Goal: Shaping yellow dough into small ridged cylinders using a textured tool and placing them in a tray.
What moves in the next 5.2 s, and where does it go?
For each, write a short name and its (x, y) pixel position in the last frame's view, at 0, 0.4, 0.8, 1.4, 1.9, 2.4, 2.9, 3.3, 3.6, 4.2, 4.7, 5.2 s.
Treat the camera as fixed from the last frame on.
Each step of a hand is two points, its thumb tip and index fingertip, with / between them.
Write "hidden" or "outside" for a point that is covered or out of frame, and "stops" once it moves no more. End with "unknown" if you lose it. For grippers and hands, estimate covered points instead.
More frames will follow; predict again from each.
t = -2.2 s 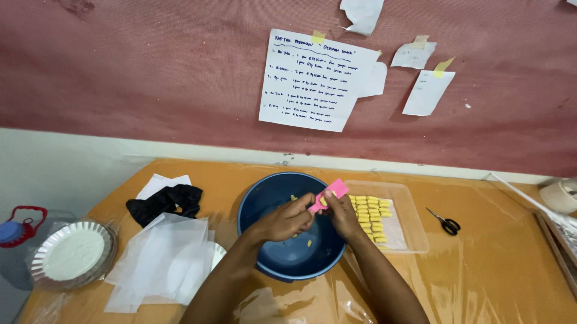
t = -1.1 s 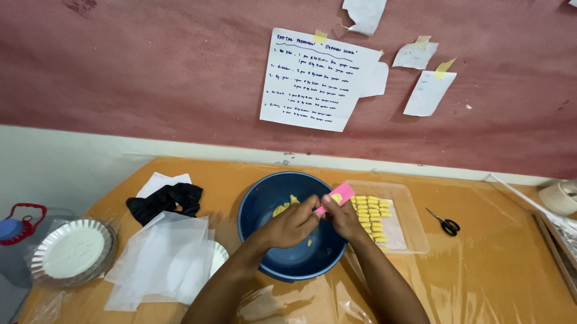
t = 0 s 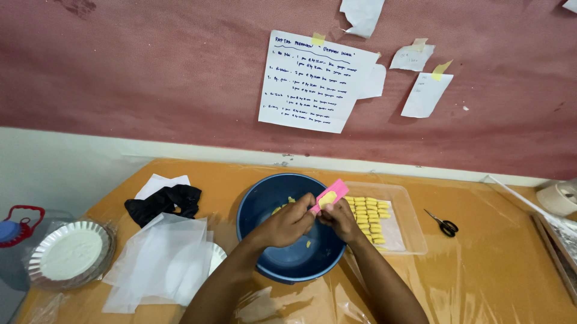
left hand: (312, 211)/(318, 212) (313, 210)/(318, 212) (315, 214)/(319, 212) (318, 218)/(317, 215) (320, 215)/(323, 212) (317, 216)/(323, 213) (312, 213)/(320, 214) (315, 214)/(322, 213) (317, 215)/(321, 219) (321, 217)/(326, 222) (319, 219)/(329, 222) (319, 215)/(322, 222)

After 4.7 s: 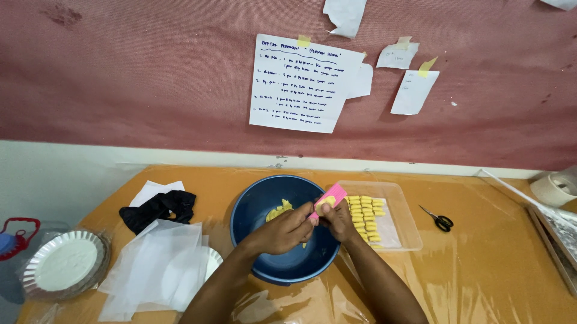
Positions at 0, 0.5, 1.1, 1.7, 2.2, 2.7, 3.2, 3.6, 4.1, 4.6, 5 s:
pink ridged paddle: (328, 200) (327, 198) (294, 180) (287, 187) (292, 190) stops
small piece of yellow dough: (326, 202) (324, 201) (294, 180) (288, 188) (292, 190) stops
left hand: (311, 219)/(322, 221) (311, 215)/(315, 222) (306, 198)/(302, 197) (297, 188)/(290, 182) (303, 201)/(294, 186) (299, 193)/(294, 190) (300, 193)/(290, 191) (301, 192)/(292, 180) (297, 188)/(290, 186) (295, 190)/(286, 188) (296, 190)/(286, 177)
right hand: (322, 203)/(318, 212) (327, 196)/(317, 210) (299, 204)/(296, 209) (300, 205)/(295, 221) (300, 206)/(294, 214) stops

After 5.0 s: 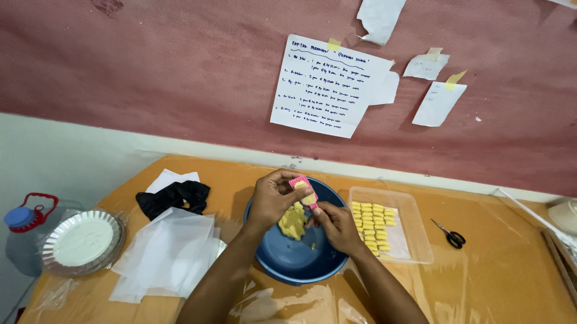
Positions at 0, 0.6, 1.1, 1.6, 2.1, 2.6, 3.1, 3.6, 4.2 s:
pink ridged paddle: (306, 193) (305, 194) (305, 195) (305, 194) (306, 194) (320, 183) (308, 198) (314, 218) (314, 220)
small piece of yellow dough: (306, 193) (305, 195) (304, 195) (304, 193) (305, 193) (319, 179) (311, 191) (315, 217) (316, 220)
left hand: (314, 191)/(304, 178) (309, 184)/(303, 180) (308, 188)/(300, 180) (306, 186)/(299, 177) (300, 182)/(298, 182) (317, 192)/(316, 185) (312, 201)/(309, 213) (314, 223)/(314, 223) (316, 228)/(318, 222)
right hand: (315, 208)/(306, 213) (314, 210)/(305, 212) (315, 209)/(306, 211) (315, 209)/(306, 212) (314, 210)/(306, 213) (328, 203)/(315, 207) (333, 205)/(331, 208) (331, 209)/(327, 218) (331, 209)/(327, 225)

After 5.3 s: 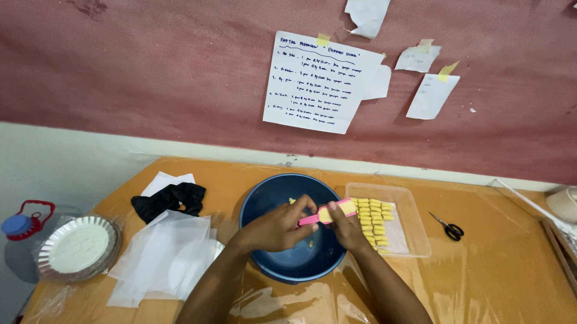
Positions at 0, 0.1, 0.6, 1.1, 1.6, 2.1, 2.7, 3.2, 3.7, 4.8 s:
pink ridged paddle: (330, 212) (332, 211) (334, 210) (334, 210) (333, 209) (334, 208) (325, 203) (315, 203) (313, 205) (318, 188)
small piece of yellow dough: (336, 211) (338, 209) (340, 208) (341, 208) (339, 206) (341, 206) (330, 201) (320, 202) (317, 206) (323, 185)
left hand: (314, 229)/(316, 217) (311, 224)/(314, 220) (313, 222)/(319, 222) (315, 223)/(320, 221) (313, 221)/(319, 220) (316, 222)/(321, 218) (306, 218)/(313, 213) (296, 213)/(300, 211) (292, 212)/(294, 216) (296, 215)/(306, 201)
right hand: (333, 203)/(326, 219) (333, 201)/(324, 218) (328, 204)/(331, 221) (326, 206)/(328, 225) (324, 207)/(327, 226) (328, 205)/(328, 223) (345, 196)/(335, 199) (338, 198)/(337, 191) (337, 199)/(333, 197) (315, 208)/(353, 171)

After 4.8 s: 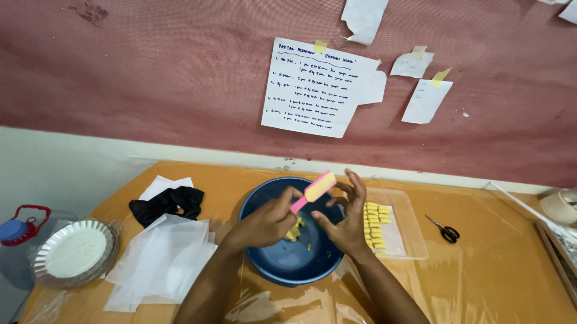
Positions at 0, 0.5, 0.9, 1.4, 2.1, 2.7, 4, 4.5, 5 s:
pink ridged paddle: (316, 190) (319, 206) (318, 206) (315, 207) (316, 203) (320, 213) (308, 209) stops
small piece of yellow dough: (320, 187) (324, 204) (324, 204) (322, 205) (321, 202) (322, 215) (316, 210) (317, 212) (322, 209)
left hand: (294, 217)/(303, 203) (297, 227)/(309, 216) (296, 227)/(308, 211) (293, 230)/(306, 214) (290, 228)/(302, 213) (293, 233)/(305, 212) (278, 231)/(292, 211) stops
right hand: (313, 210)/(350, 173) (307, 215)/(326, 179) (310, 212)/(323, 183) (311, 213)/(321, 183) (311, 215)/(331, 176) (301, 223)/(343, 169) (317, 215)/(354, 165) (310, 227)/(340, 170) (315, 218)/(346, 167)

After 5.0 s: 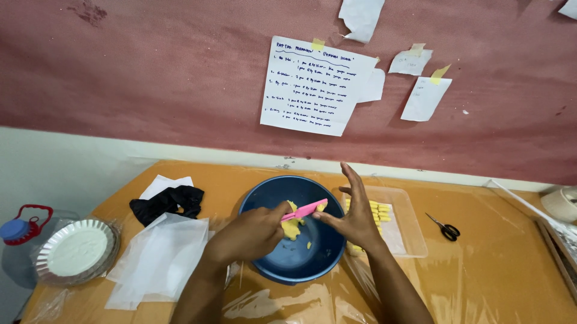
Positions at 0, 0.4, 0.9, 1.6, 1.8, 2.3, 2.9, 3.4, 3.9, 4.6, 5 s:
pink ridged paddle: (306, 210) (301, 202) (302, 201) (298, 198) (298, 199) (299, 197) (299, 196) (299, 195) (300, 196) (297, 170) (297, 172)
small piece of yellow dough: (321, 207) (322, 197) (325, 195) (392, 200) (390, 216) (386, 218) (387, 223) stops
left hand: (274, 228)/(289, 209) (269, 224)/(283, 211) (271, 222)/(284, 211) (267, 217)/(280, 209) (268, 216)/(281, 210) (268, 215)/(281, 210) (267, 213)/(281, 208) (268, 213)/(282, 208) (269, 212)/(284, 205) (288, 189)/(289, 189) (287, 190)/(288, 190)
right hand: (313, 215)/(344, 164) (325, 202)/(330, 201) (322, 201)/(329, 195) (388, 204)/(392, 195) (390, 224)/(392, 219) (388, 227)/(389, 221) (397, 215)/(396, 211) (387, 227)/(388, 224) (388, 223)/(389, 219) (309, 221)/(301, 209) (307, 221)/(293, 206)

